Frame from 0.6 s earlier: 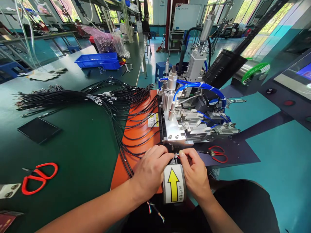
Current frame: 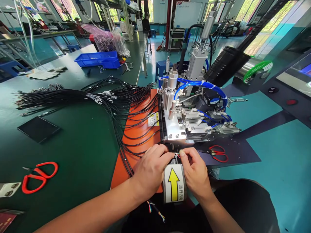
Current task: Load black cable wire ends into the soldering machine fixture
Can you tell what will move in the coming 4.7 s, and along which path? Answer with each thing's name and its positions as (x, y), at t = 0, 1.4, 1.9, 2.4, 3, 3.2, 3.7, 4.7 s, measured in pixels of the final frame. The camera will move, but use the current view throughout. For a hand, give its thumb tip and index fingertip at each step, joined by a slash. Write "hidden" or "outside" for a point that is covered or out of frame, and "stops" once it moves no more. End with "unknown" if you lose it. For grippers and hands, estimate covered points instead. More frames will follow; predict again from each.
right hand: (182, 151)/(180, 156) (182, 151)/(180, 157) (182, 151)/(181, 157) (182, 150)/(180, 156) (182, 153)/(180, 157) (182, 152)/(180, 156) (183, 153)/(181, 158) (180, 155)/(181, 163)

